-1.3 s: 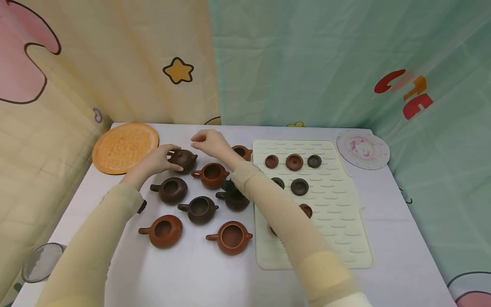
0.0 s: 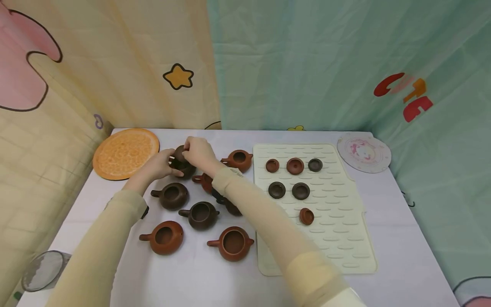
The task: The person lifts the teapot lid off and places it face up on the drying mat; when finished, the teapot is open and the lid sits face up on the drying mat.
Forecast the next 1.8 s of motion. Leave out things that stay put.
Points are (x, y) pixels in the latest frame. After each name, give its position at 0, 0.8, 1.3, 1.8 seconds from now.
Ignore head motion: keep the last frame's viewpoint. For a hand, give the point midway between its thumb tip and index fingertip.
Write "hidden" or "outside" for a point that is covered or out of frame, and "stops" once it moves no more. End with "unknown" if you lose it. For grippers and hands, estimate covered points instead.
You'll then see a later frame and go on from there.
dark brown teapot lid: (181, 153) (297, 158) (326, 181) (323, 191)
right hand: (182, 150) (296, 152) (326, 175) (323, 183)

